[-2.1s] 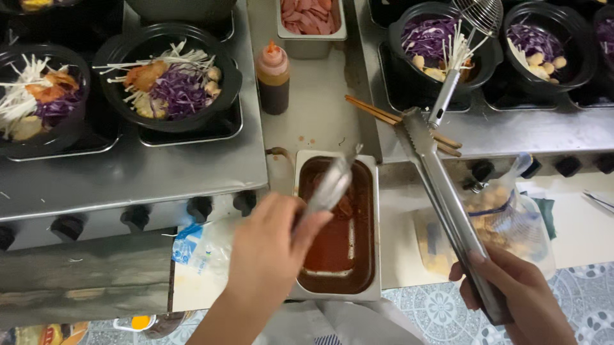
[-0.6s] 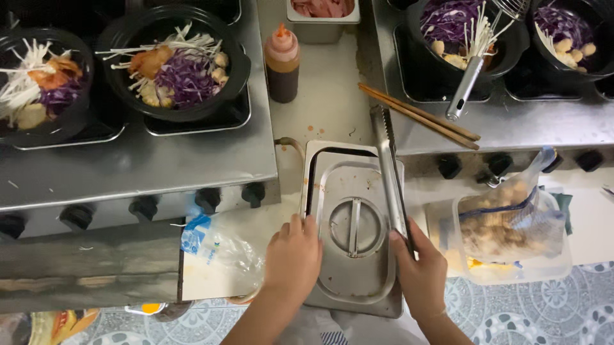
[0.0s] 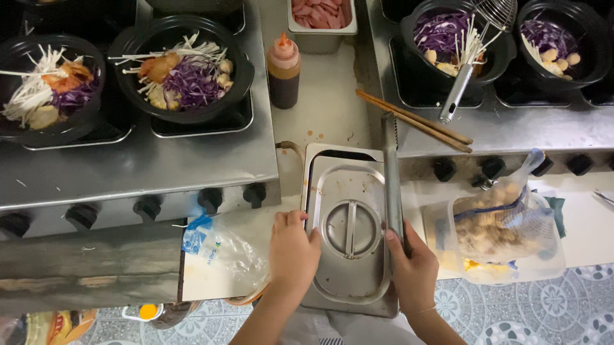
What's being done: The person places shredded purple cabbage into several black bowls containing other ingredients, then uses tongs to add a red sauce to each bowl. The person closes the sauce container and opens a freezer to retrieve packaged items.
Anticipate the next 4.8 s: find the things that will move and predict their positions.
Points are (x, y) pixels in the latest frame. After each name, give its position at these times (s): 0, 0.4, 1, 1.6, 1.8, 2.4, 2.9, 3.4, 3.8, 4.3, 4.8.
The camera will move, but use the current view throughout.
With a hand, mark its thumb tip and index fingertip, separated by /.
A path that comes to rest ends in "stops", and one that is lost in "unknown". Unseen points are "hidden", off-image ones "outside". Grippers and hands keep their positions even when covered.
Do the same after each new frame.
metal tongs: (391, 177) (388, 175) (360, 182) (359, 184) (323, 205) outside outside hidden hidden hidden hidden
steel pan lid: (351, 233) (349, 229) (339, 216) (350, 228) (323, 253) outside outside hidden hidden hidden hidden
steel sauce pan: (347, 224) (347, 224) (340, 218) (351, 232) (323, 258) outside outside hidden hidden hidden hidden
left hand: (315, 231)/(303, 217) (308, 231)/(298, 222) (303, 213)/(297, 210) (322, 239)/(313, 247) (295, 272)/(293, 270) outside outside unknown
right hand: (390, 234)/(393, 220) (388, 232)/(392, 218) (369, 230)/(379, 214) (380, 230)/(386, 205) (360, 252)/(358, 222) outside outside unknown

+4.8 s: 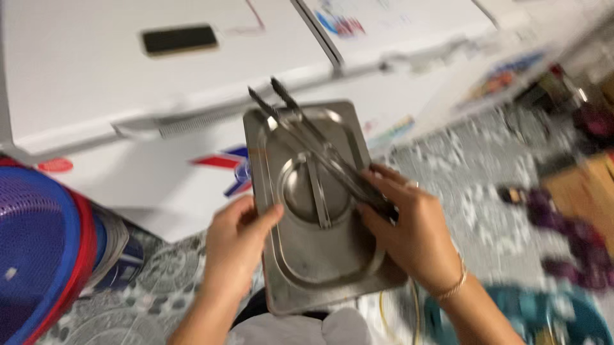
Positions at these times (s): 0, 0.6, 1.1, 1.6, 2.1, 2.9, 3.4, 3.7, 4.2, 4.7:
metal tongs: (321, 149) outside outside outside outside hidden hidden hidden hidden hidden
steel pan lid: (319, 199) outside outside outside outside outside hidden hidden hidden hidden
steel sauce pan: (319, 205) outside outside outside outside outside hidden hidden hidden hidden
white chest freezer lid: (393, 24) (393, 24) (393, 24) (393, 24) (393, 24) (348, 20) outside hidden hidden hidden
left hand: (278, 210)/(273, 217) outside/(305, 6) outside outside outside (405, 58)/(391, 44) unknown
right hand: (362, 209)/(364, 172) (365, 12)/outside outside outside (380, 71)/(382, 74) (394, 60)/(396, 57) unknown

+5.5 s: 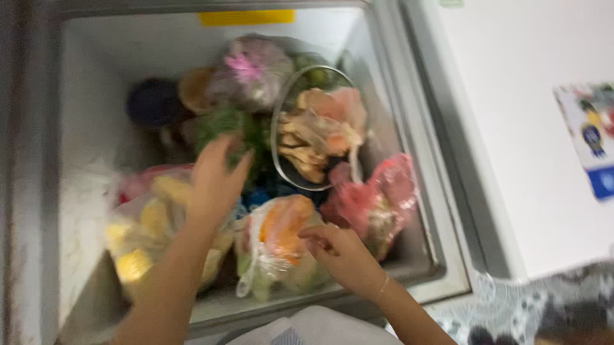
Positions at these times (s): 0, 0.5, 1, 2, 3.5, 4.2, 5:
bag of corn cobs: (158, 235) (172, 228) (186, 226) (284, 149) (232, 138) stops
opened red sausage pack: hidden hidden hidden (156, 244) (173, 242) (189, 246) (186, 250)
bag of cabbage and orange packet: (280, 244) (282, 237) (287, 237) (297, 246) (291, 238) (288, 241) (282, 246)
left hand: (250, 159)/(237, 136) (206, 234)/(191, 223) (169, 202)/(165, 214) (306, 170)/(302, 138) (165, 219)/(171, 198) (184, 235)/(180, 212) (240, 284)/(245, 277)
right hand: (309, 248)/(303, 237) (292, 249)/(284, 237) (305, 248)/(296, 239) (359, 198)/(363, 182) (327, 259)/(319, 244) (332, 250)/(323, 241) (323, 279)/(308, 257)

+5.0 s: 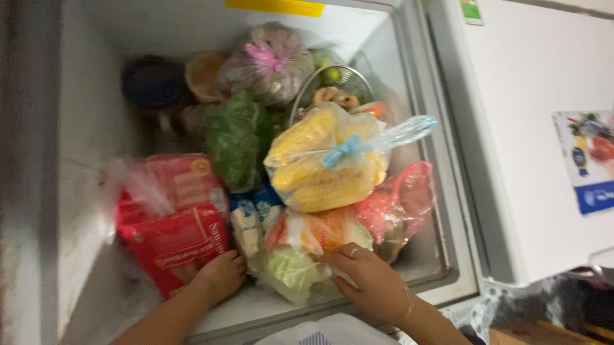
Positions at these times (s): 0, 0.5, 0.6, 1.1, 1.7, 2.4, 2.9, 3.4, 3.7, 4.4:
opened red sausage pack: (180, 247) (163, 232) (201, 255) (328, 189) (343, 210) (309, 220) (358, 201) (329, 211) (317, 215) (163, 209)
plastic bag of sausage packs: (173, 187) (173, 187) (173, 187) (176, 215) (177, 218) (173, 217) (264, 182) (235, 197) (174, 235) (155, 246)
bag of cabbage and orange packet: (312, 251) (305, 249) (302, 270) stops
left hand: (233, 283)/(237, 276) (198, 267)/(198, 264) (205, 240)/(210, 235) (178, 182)/(173, 190) (165, 240)/(160, 265) (158, 237)/(159, 249) (320, 245)/(325, 239) (278, 209)/(288, 195) (140, 227)/(143, 221) (101, 227)/(108, 221)
right hand: (335, 282)/(320, 259) (317, 270)/(306, 244) (302, 274)/(294, 231) (361, 172)/(358, 167) (395, 202)/(391, 211) (346, 215)/(347, 215) (365, 196)/(361, 191) (351, 200)/(348, 197) (361, 206)/(356, 207) (172, 250)/(171, 238)

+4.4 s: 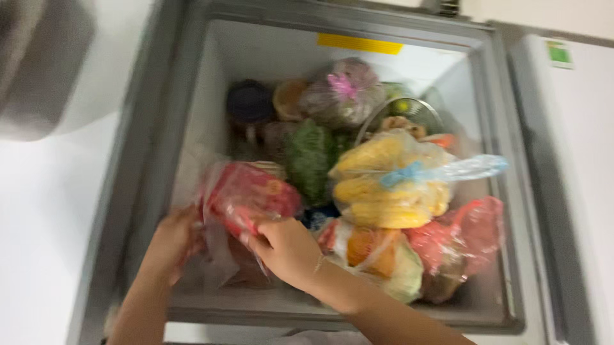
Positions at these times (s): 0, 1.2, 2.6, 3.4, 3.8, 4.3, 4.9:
bag of corn cobs: (393, 182) (385, 194) stops
opened red sausage pack: (248, 201) (222, 243) (250, 223) (286, 235) (441, 237) (440, 256) (449, 269)
plastic bag of sausage packs: (230, 235) (244, 215) (244, 215) (244, 215) (244, 215) (244, 215) (264, 219)
left hand: (197, 209)/(200, 206) (391, 200)/(389, 187) (240, 235)/(223, 238) (263, 249)/(253, 225) (394, 264)/(388, 230) (336, 253)/(341, 236) (253, 256)/(246, 232)
right hand: (251, 237)/(251, 227) (397, 191)/(401, 188) (263, 239)/(262, 245) (307, 256)/(308, 224) (452, 272)/(436, 253) (449, 276)/(466, 253) (278, 270)/(278, 244)

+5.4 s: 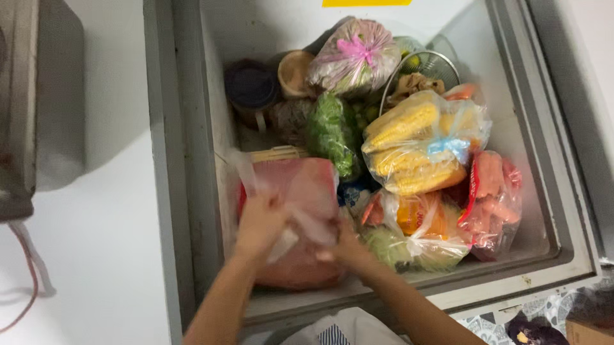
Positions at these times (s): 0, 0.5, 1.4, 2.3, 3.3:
plastic bag of sausage packs: (290, 218) (348, 136) (427, 77) stops
beige plastic box with handle: (278, 154) (278, 154) (278, 154) (280, 211) (277, 210)
left hand: (296, 219)/(294, 219) (488, 163)/(458, 160) (294, 204)/(288, 187) (267, 252)/(243, 249) (280, 238)/(272, 231)
right hand: (314, 248)/(327, 216) (429, 232)/(426, 209) (472, 113)/(500, 93) (290, 243)/(296, 223) (284, 225)/(281, 222)

